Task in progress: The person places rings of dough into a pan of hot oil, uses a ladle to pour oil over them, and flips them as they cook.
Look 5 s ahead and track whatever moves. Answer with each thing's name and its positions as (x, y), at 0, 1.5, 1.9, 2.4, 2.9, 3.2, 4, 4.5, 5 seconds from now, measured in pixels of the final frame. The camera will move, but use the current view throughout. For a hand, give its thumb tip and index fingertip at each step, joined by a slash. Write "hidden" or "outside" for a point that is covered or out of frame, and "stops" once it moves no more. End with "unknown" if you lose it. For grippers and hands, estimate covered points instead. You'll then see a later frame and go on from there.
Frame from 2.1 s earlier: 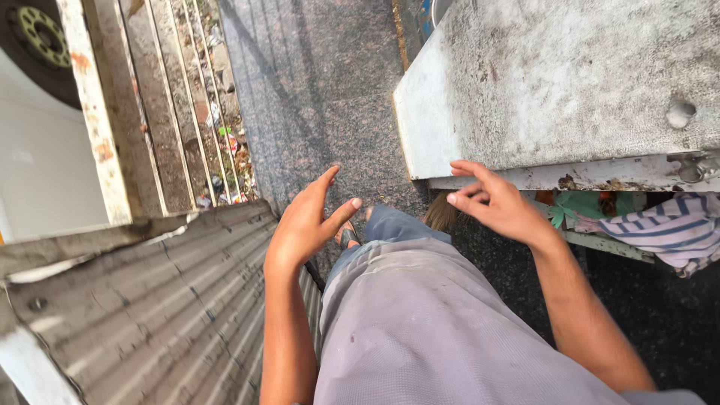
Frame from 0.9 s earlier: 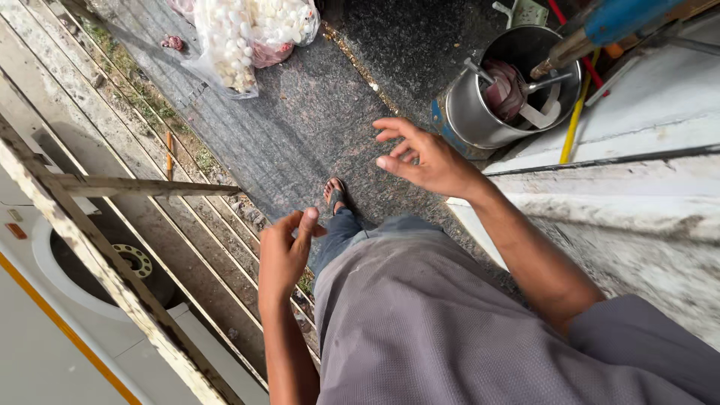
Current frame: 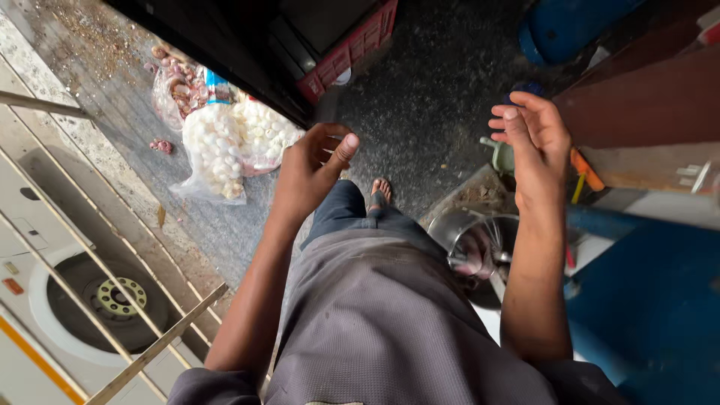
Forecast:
left hand: (353, 139)/(349, 139) outside outside outside outside outside outside outside outside
right hand: (510, 110)/(512, 95) outside outside outside outside outside outside outside unknown

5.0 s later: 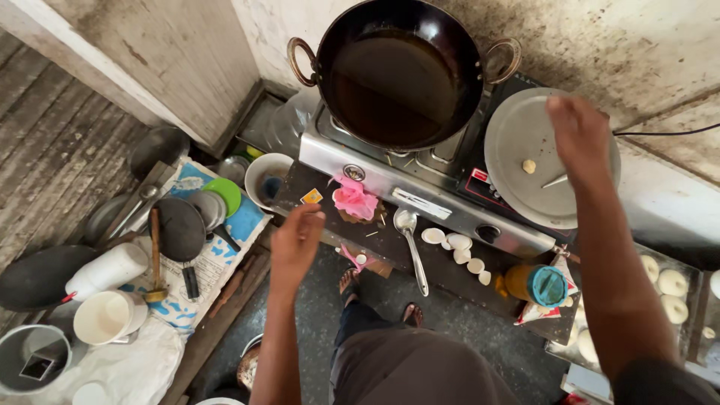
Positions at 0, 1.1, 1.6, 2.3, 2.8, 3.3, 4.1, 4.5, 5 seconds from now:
small piece of dough: (529, 166) (529, 166) (529, 166) (529, 166) (529, 166) (529, 166) (513, 132) (503, 111) (427, 111)
left hand: (324, 220)/(318, 208) (369, 243)/(363, 235) (429, 283)/(424, 269) (588, 330)/(577, 310) (672, 369)/(657, 348) (687, 343)/(672, 319) (538, 306)/(521, 285) (454, 274)/(447, 254) (385, 256)/(377, 240)
right hand: (552, 102)/(555, 108) (551, 253)/(545, 249) (496, 299)/(496, 292) (598, 350)/(591, 346) (643, 329)/(636, 326) (637, 281)/(633, 278) (524, 163)/(516, 153) (510, 109)/(510, 93) (462, 106)/(462, 97)

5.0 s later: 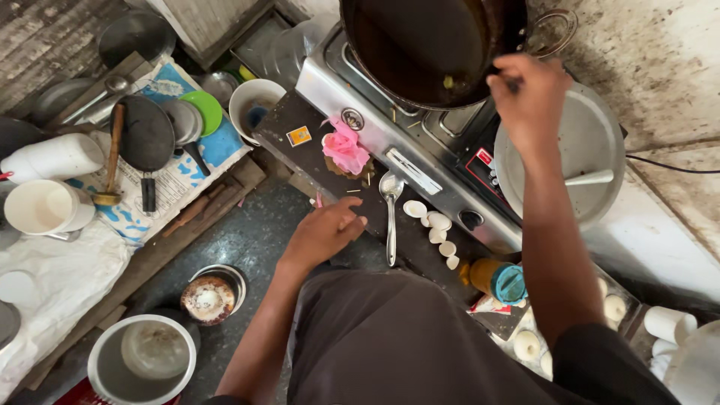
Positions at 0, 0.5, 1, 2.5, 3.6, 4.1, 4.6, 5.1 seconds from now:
left hand: (363, 222)/(359, 204) (396, 232)/(389, 210) (420, 265)/(410, 253) (358, 240)/(355, 205) (258, 347)/(233, 327) outside outside outside
right hand: (494, 80)/(497, 69) (521, 222)/(528, 219) (535, 246)/(545, 241) (458, 249)/(465, 240) (374, 264)/(373, 247) (365, 337)/(354, 320) (335, 379)/(327, 363) outside

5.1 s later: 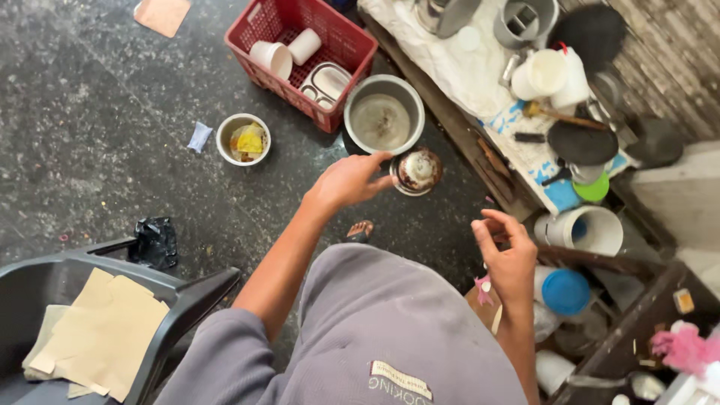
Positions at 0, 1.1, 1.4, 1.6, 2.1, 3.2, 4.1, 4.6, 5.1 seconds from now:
left hand: (393, 186)/(389, 159) (156, 123)/(140, 122) (46, 124)/(37, 121) outside outside outside outside outside outside
right hand: (476, 225)/(486, 212) outside (86, 37)/(78, 19) (13, 52)/outside outside outside outside outside outside

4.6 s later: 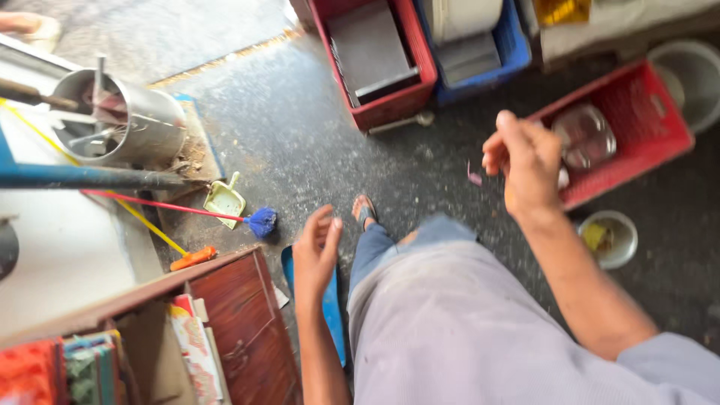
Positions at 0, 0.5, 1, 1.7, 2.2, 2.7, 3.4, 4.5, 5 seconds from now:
left hand: (340, 229)/(331, 215) (317, 77)/(313, 66) outside outside outside outside outside (551, 101)/(558, 94) outside
right hand: (504, 124)/(492, 153) (506, 15)/(486, 41) outside outside outside outside/(544, 6) (610, 76)/(604, 79) (641, 233)/(628, 232) outside

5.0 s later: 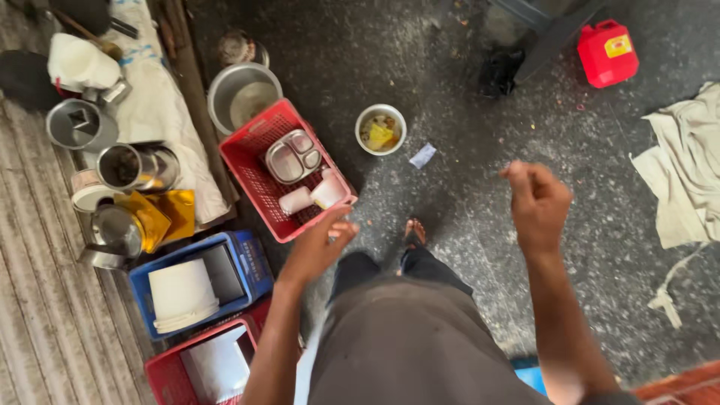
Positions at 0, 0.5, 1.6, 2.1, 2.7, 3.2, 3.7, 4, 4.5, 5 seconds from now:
left hand: (354, 234)/(347, 211) (398, 61)/(389, 54) outside outside outside outside outside outside outside outside
right hand: (511, 169)/(501, 176) outside outside outside outside outside outside outside outside outside

